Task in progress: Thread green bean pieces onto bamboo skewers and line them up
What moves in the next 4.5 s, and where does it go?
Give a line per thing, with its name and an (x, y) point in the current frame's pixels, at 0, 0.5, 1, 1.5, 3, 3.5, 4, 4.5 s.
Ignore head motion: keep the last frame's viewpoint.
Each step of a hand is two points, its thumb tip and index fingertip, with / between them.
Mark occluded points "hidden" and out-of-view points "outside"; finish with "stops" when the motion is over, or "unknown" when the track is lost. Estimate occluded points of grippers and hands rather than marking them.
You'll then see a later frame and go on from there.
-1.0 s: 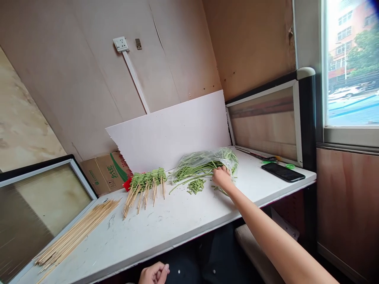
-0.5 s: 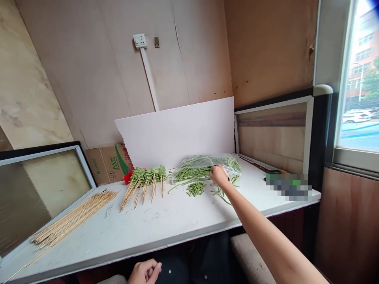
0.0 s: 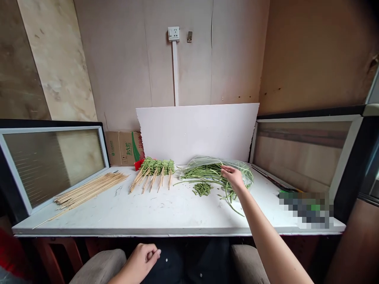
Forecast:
long green bean: (227, 178) (224, 155) (218, 157) (161, 164) (144, 194) (145, 198) (148, 206) (148, 208)
left hand: (163, 249)/(156, 262) (161, 249)/(156, 263) (161, 248)/(156, 262) (160, 250)/(155, 263) (157, 190)/(160, 189) (165, 196)/(165, 188) (166, 197)/(168, 198) (161, 201)/(170, 207)
right hand: (221, 169)/(221, 167) (239, 161)/(242, 155) (217, 165)/(219, 158) (191, 179)/(192, 172) (176, 195)/(177, 189) (176, 193)/(172, 191) (173, 198)/(170, 199) (178, 200)/(171, 206)

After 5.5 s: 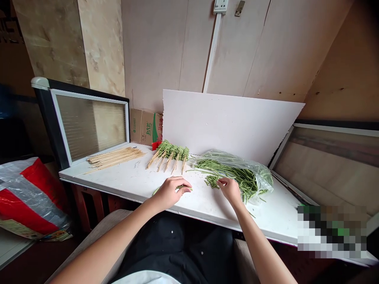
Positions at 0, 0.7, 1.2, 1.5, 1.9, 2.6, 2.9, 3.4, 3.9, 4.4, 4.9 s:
long green bean: (169, 189) (168, 188) (180, 187) (180, 187) (179, 187) (179, 187) (177, 187) (176, 187) (178, 186) stops
left hand: (191, 188)/(192, 189) (188, 184)/(194, 181) (193, 189)/(192, 181) (194, 187)/(192, 185) (193, 187)/(193, 185) (192, 188)/(192, 188) (189, 190)/(192, 193) (187, 190)/(192, 194) (188, 187)/(192, 186) stops
right hand: (219, 181)/(218, 182) (211, 174)/(209, 174) (198, 182)/(196, 181) (197, 185)/(196, 181) (195, 186)/(194, 184) (194, 186)/(193, 187) (196, 186)/(192, 191) (197, 186)/(199, 189) (200, 191)/(203, 193) (198, 183)/(197, 182) (198, 184)/(197, 183)

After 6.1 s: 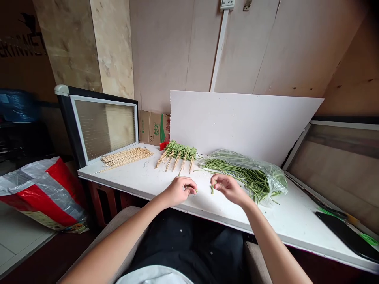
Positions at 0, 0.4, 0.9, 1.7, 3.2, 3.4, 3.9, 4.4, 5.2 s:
long green bean: (185, 186) (185, 184) (185, 185) (187, 186) (185, 189) (185, 190) (172, 188) (173, 189) (159, 174)
left hand: (192, 190)/(197, 193) (194, 185)/(197, 188) (193, 191)/(199, 187) (197, 190)/(198, 188) (196, 200)/(198, 202) (195, 200)/(199, 203) (197, 189)/(198, 189) (196, 189)/(197, 190) (180, 175)/(182, 177)
right hand: (212, 184)/(212, 187) (211, 188)/(210, 189) (211, 185)/(212, 188) (205, 186)/(205, 185) (200, 197)/(198, 200) (201, 198)/(198, 200) (199, 188)/(200, 189) (199, 187)/(197, 189) (218, 177)/(218, 178)

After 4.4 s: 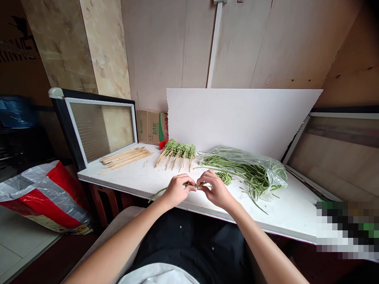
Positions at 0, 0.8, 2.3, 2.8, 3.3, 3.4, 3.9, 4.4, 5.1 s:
long green bean: (172, 188) (158, 173) (198, 195) (199, 190) (199, 187) (211, 179) (202, 181) (190, 178) (189, 182)
left hand: (195, 186)/(196, 187) (179, 173)/(181, 175) (213, 202)/(206, 181) unknown
right hand: (198, 184)/(196, 186) (217, 174)/(217, 174) (192, 198)/(196, 206) (198, 186)/(201, 195) (200, 183)/(204, 193) (201, 182)/(202, 190) (206, 183)/(206, 180) (205, 179)/(205, 177) (200, 183)/(199, 181)

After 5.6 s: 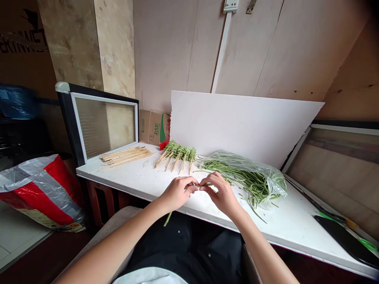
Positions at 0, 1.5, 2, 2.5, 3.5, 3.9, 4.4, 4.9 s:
long green bean: (181, 194) (186, 193) (188, 190) (189, 193) (187, 192) (172, 192) (185, 191) (185, 192)
left hand: (197, 187)/(199, 188) (199, 192)/(201, 193) (199, 193)/(202, 184) (202, 196)/(203, 186) (198, 194)/(198, 197) (195, 191)/(199, 197) (198, 193)/(199, 194) (198, 195)/(198, 195)
right hand: (203, 185)/(200, 186) (216, 185)/(220, 193) (210, 182)/(204, 186) (207, 188)/(207, 192) (204, 190)/(202, 194) (202, 193)/(202, 199) (216, 186)/(216, 188) (217, 183)/(219, 193)

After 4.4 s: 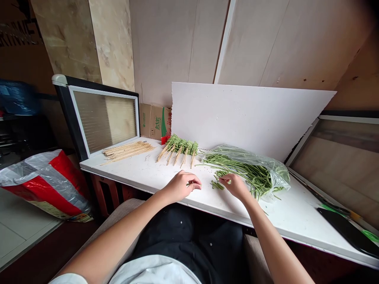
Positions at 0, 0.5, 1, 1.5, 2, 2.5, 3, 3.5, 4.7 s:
left hand: (200, 186)/(201, 187) (201, 188)/(201, 188) (202, 188)/(201, 189) (199, 190)/(201, 176) (199, 191)/(200, 182) (196, 186)/(193, 184) (192, 187)/(191, 187) (194, 188)/(193, 189) (193, 188)/(193, 190)
right hand: (219, 179)/(218, 181) (220, 177)/(222, 186) (226, 169)/(222, 175) (200, 184)/(201, 192) (200, 189)/(198, 191) (202, 188)/(201, 187) (193, 190)/(194, 186) stops

